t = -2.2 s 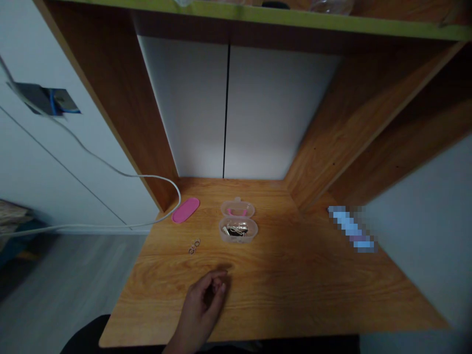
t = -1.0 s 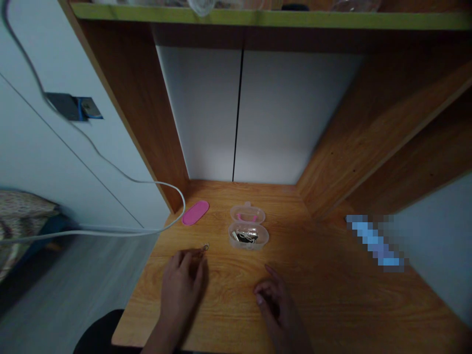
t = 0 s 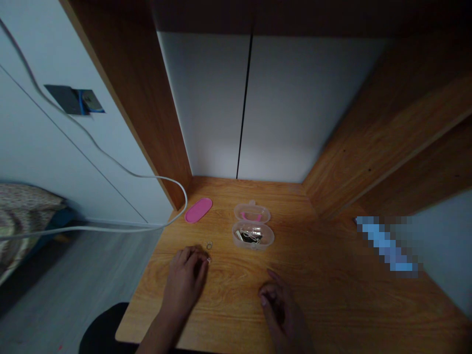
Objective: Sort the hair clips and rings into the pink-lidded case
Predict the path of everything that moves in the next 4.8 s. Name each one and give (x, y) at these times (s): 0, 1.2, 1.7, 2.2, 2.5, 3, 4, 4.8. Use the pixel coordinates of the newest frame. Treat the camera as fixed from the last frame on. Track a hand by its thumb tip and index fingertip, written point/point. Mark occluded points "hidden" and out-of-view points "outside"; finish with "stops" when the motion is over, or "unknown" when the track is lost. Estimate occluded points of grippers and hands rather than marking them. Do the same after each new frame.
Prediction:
pink oval tray insert: (198, 209) (198, 209) (199, 211) (240, 219) (254, 233) stops
left hand: (204, 260)/(205, 262) (209, 264)/(219, 257) (198, 222)/(192, 207) (228, 231)/(232, 213) (244, 244)/(255, 230) (248, 250)/(254, 236) stops
right hand: (266, 294)/(268, 275) (259, 306)/(252, 285) (261, 302)/(253, 285) (263, 302)/(255, 285) (266, 303)/(257, 285) (265, 304)/(257, 284) (259, 248)/(257, 229) (261, 249)/(263, 227)

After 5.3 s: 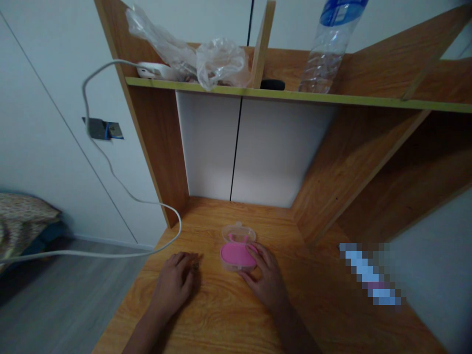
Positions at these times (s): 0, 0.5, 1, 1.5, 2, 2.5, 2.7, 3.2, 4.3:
left hand: (193, 268)/(200, 255) (198, 271)/(199, 262) (197, 269)/(199, 269) (195, 273)/(197, 276) (196, 274)/(195, 275) (194, 272)/(197, 273) (189, 267)/(192, 270) (188, 273)/(191, 271) (195, 266)/(194, 268)
right hand: (245, 269)/(247, 248) (247, 272)/(251, 249) (249, 279)/(252, 257) (263, 312)/(271, 285) (262, 312)/(269, 288) (261, 312)/(267, 288) stops

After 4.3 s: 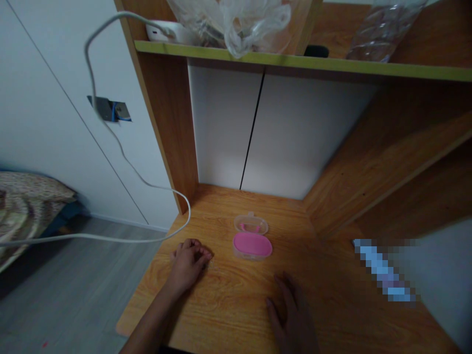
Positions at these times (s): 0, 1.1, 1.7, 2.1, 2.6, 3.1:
pale gold ring: hidden (246, 306) (245, 314) (246, 314) (256, 308) (246, 313)
left hand: (209, 253)/(208, 255) (247, 306)/(243, 301) (246, 317)/(244, 307) (245, 318)/(244, 306) (241, 306)/(239, 300) (245, 317)/(242, 312)
right hand: (274, 299)/(278, 280) (256, 325)/(256, 309) (252, 322)/(245, 313) (252, 319)/(248, 314) (256, 314)/(258, 311) (248, 320)/(245, 315)

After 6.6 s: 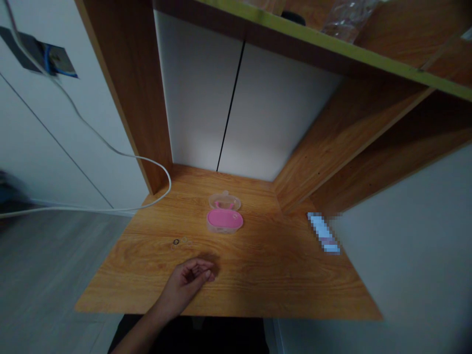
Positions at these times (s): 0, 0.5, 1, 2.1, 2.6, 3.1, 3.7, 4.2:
left hand: (212, 272)/(213, 269) (212, 271)/(213, 269) (189, 255)/(190, 253) (181, 238)/(181, 237) unknown

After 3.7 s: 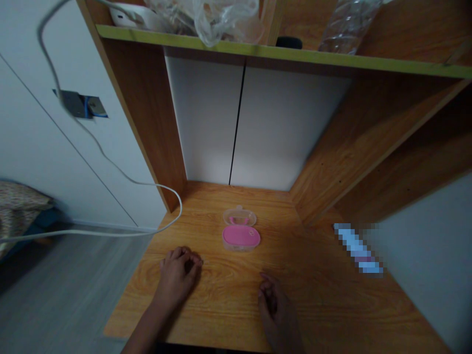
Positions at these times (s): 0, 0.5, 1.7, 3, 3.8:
thin silver ring: hidden (202, 257) (234, 297) (230, 288) (231, 290)
left hand: (197, 261)/(198, 264) (200, 257)/(201, 256) (235, 295)/(233, 292) (233, 291)/(236, 288) (231, 287)/(233, 285)
right hand: (261, 292)/(261, 277) (261, 291)/(261, 276) (238, 301)/(234, 297) (245, 304)/(239, 297) (237, 292)/(232, 296)

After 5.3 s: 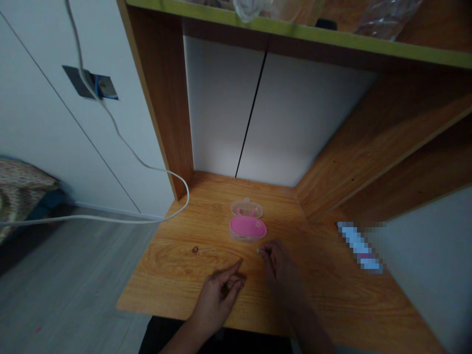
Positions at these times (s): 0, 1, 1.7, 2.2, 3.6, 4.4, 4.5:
thin silver ring: (258, 251) (247, 224) stops
dark metal ring: (195, 250) (195, 250) (201, 251) (206, 251) (243, 285) (250, 285) (252, 285)
left hand: (243, 283)/(244, 261) (240, 282)/(244, 266) (195, 251)/(197, 245) (205, 251)/(205, 253) (246, 284)/(245, 283) (243, 281)/(244, 277) (243, 281)/(243, 277)
right hand: (263, 250)/(259, 254) (260, 228)/(254, 222) (257, 277)/(254, 264) (254, 280)/(251, 267) (246, 288)/(245, 287) (253, 286)/(251, 284) (255, 284)/(252, 282)

